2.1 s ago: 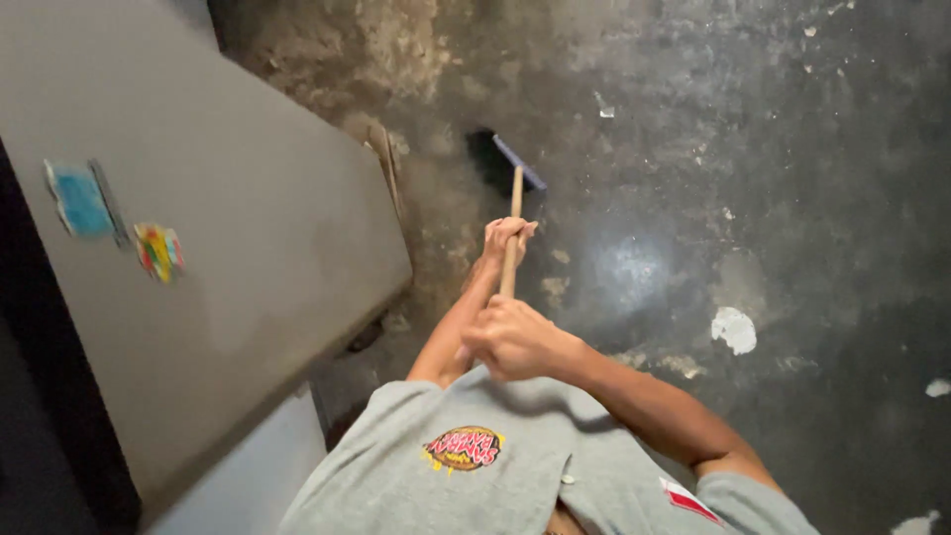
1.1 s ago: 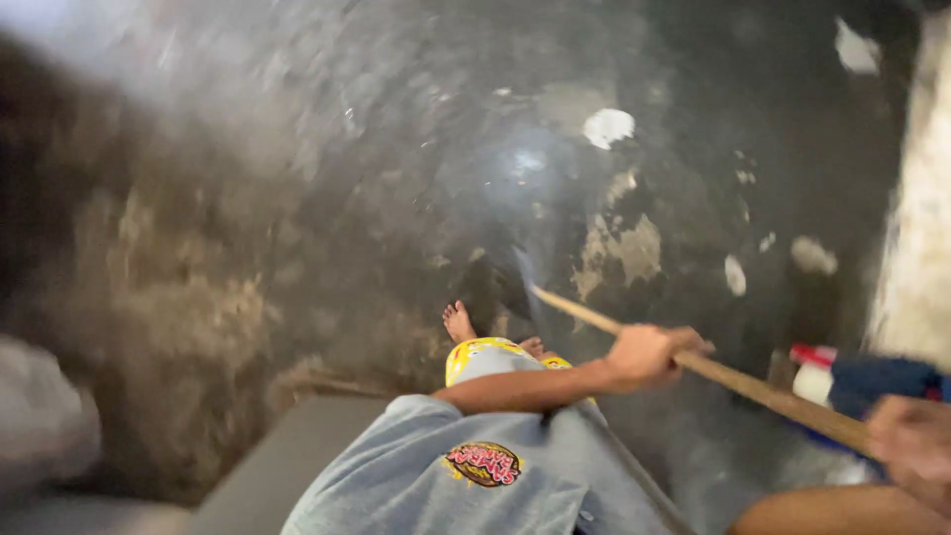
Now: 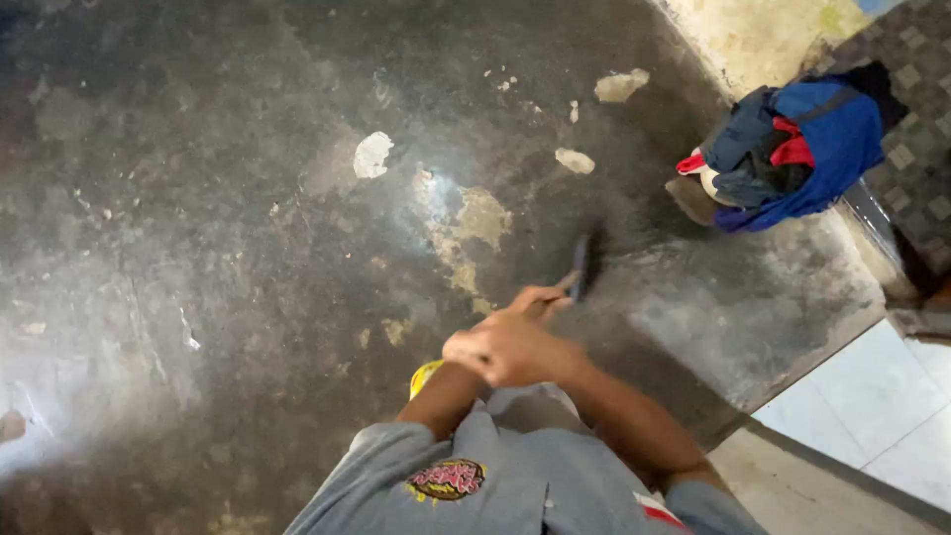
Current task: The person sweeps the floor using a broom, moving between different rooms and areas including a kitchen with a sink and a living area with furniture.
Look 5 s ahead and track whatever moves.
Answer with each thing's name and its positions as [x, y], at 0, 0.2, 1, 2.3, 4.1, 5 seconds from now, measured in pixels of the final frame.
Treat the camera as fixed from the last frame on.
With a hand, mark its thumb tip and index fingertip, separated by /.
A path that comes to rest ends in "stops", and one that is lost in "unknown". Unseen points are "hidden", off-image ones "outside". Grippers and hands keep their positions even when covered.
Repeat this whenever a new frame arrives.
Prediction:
wooden-handled broom with black bristles: [566, 284] [443, 289] [417, 129] outside outside outside
left hand: [557, 319]/[562, 306] [474, 304]/[470, 303] [459, 173]/[457, 168] [419, 22]/[406, 16] outside outside
right hand: [464, 363]/[452, 356] [461, 350]/[455, 352] [402, 159]/[388, 162] outside outside outside

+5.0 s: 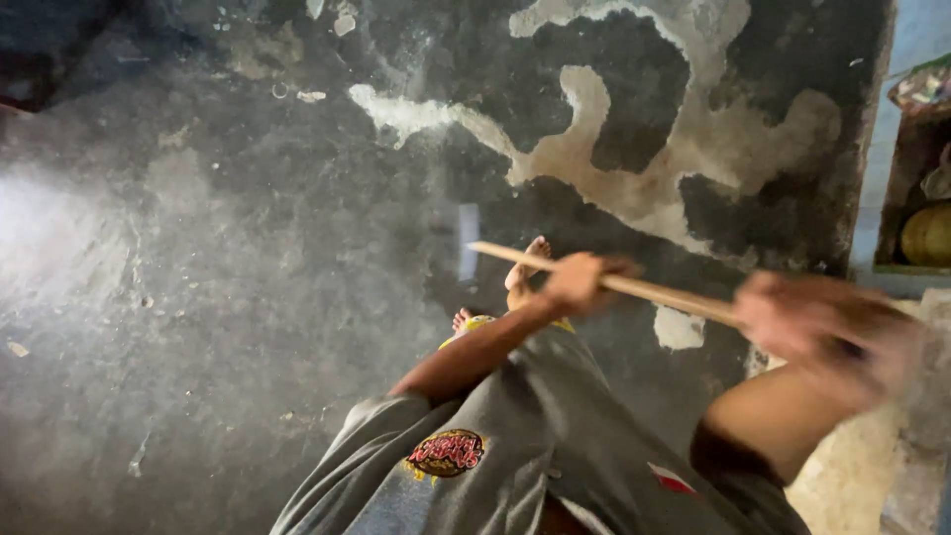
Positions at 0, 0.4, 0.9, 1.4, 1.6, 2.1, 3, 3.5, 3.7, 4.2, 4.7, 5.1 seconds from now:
wooden-handled broom with black bristles: [541, 263] [525, 183] [486, 75] [368, 51] [321, 37] outside outside outside outside outside outside outside
left hand: [606, 289]/[623, 272] [558, 225]/[556, 214] [554, 108]/[552, 96] [431, 96]/[432, 83] [396, 64]/[396, 55] outside outside outside outside outside outside outside
right hand: [742, 323]/[732, 316] [549, 255]/[542, 254] [673, 6]/[666, 6] [474, 62]/[452, 67] outside outside outside outside outside outside outside outside

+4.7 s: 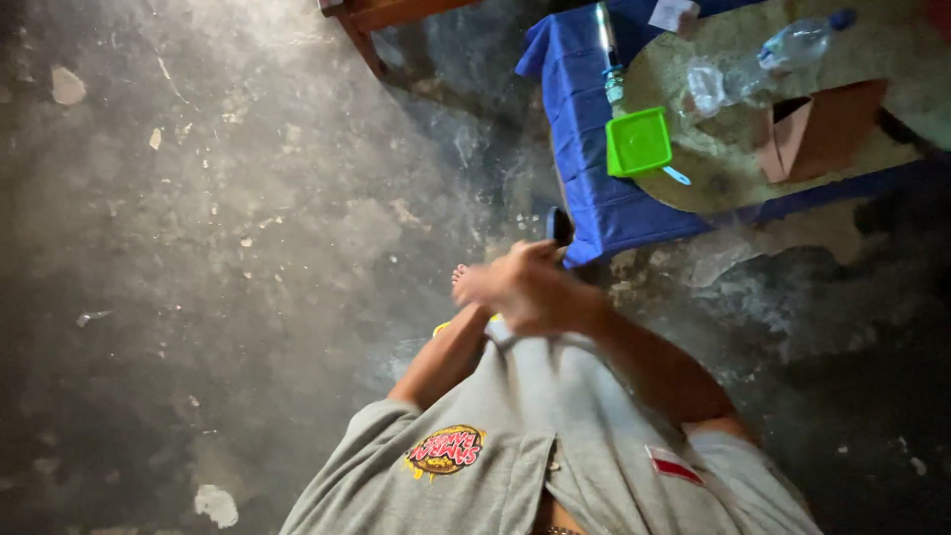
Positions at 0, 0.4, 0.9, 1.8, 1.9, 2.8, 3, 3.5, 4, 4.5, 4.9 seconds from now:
wooden-handled broom with black bristles: [554, 241] [407, 193] [494, 95] outside outside outside outside outside outside outside outside
left hand: [540, 277]/[538, 260] [459, 223]/[456, 220] [514, 142]/[512, 135] [470, 12]/[468, 5] [489, 3]/outside outside outside outside outside outside outside
right hand: [490, 307]/[477, 301] [495, 266]/[482, 267] [492, 170]/[462, 162] outside outside outside outside outside outside outside outside

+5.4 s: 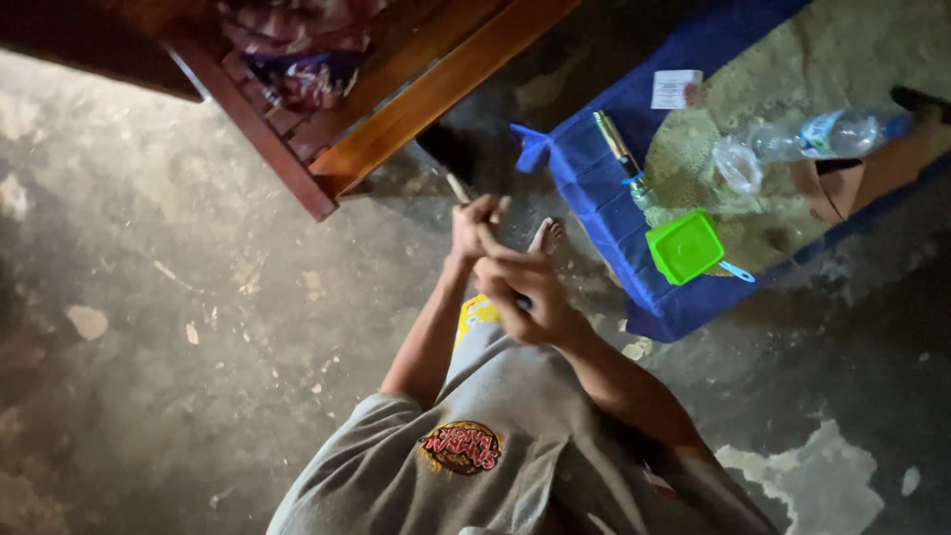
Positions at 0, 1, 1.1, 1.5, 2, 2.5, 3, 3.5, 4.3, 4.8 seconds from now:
wooden-handled broom with black bristles: [462, 196] [457, 336] [463, 372] [548, 451] [523, 451] [522, 461] [632, 476] [471, 457] [330, 344] [274, 351]
left hand: [508, 202]/[493, 215] [497, 330]/[483, 341] [501, 356]/[488, 368] [584, 416]/[567, 426] [558, 454]/[549, 448] [542, 463]/[540, 455] [638, 456]/[619, 449] [516, 407]/[512, 406] [401, 298]/[400, 309] [335, 277]/[330, 274]
right hand: [486, 277]/[487, 280] [503, 483]/[524, 470] [516, 510]/[538, 498] outside outside outside outside [596, 520]/[595, 527] [422, 384]/[425, 386] [325, 392]/[330, 390]

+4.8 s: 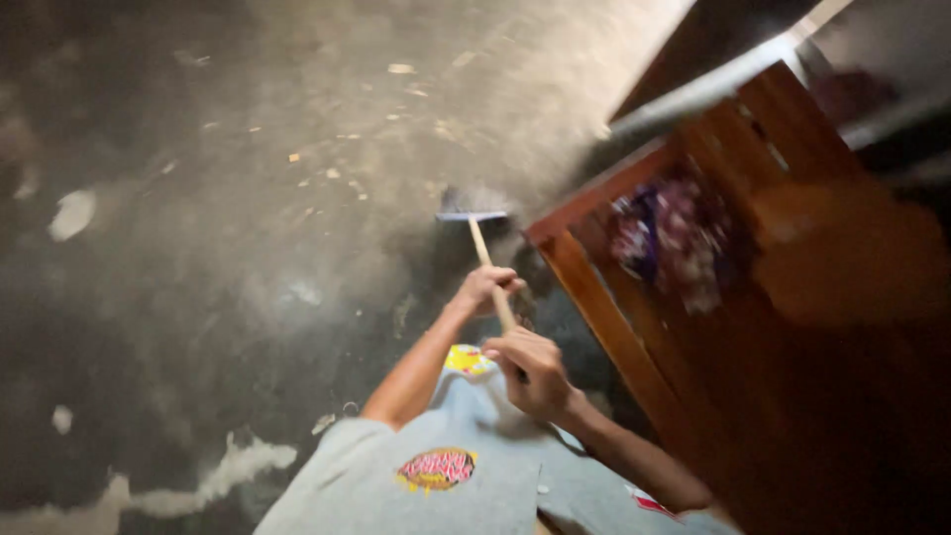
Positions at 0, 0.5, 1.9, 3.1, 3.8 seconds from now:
wooden-handled broom with black bristles: [483, 256] [391, 421] [10, 532] outside outside
left hand: [515, 287]/[518, 283] [435, 363]/[434, 366] [144, 431]/[135, 417] outside outside
right hand: [495, 347]/[491, 346] [446, 373]/[448, 378] outside outside outside

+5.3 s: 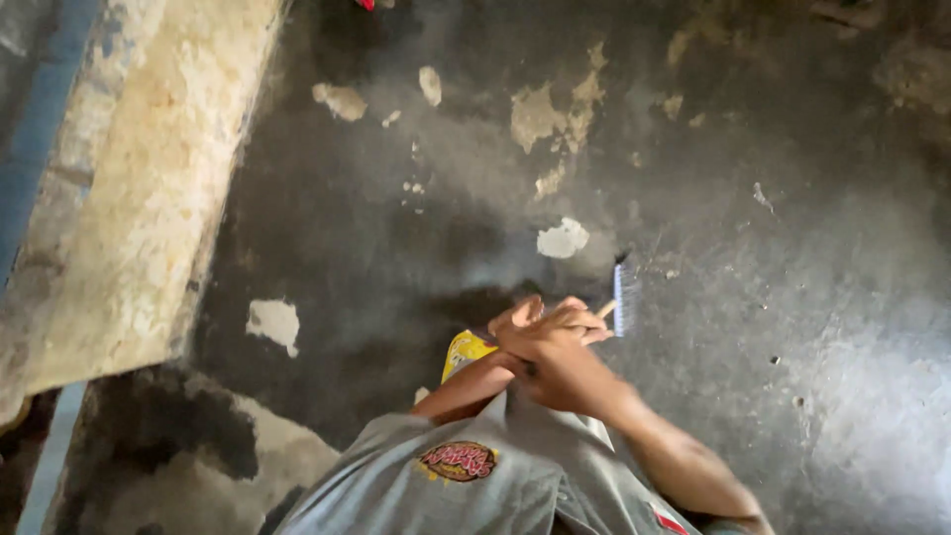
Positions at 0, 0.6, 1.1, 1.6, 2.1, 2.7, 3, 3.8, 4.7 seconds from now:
wooden-handled broom with black bristles: [603, 311] [502, 156] outside outside outside outside outside outside outside
left hand: [592, 341]/[610, 333] [529, 218]/[530, 211] [625, 108]/[645, 100] [527, 48]/[541, 40] outside outside outside outside outside
right hand: [515, 365]/[513, 357] [546, 216]/[558, 219] outside outside outside outside outside outside outside

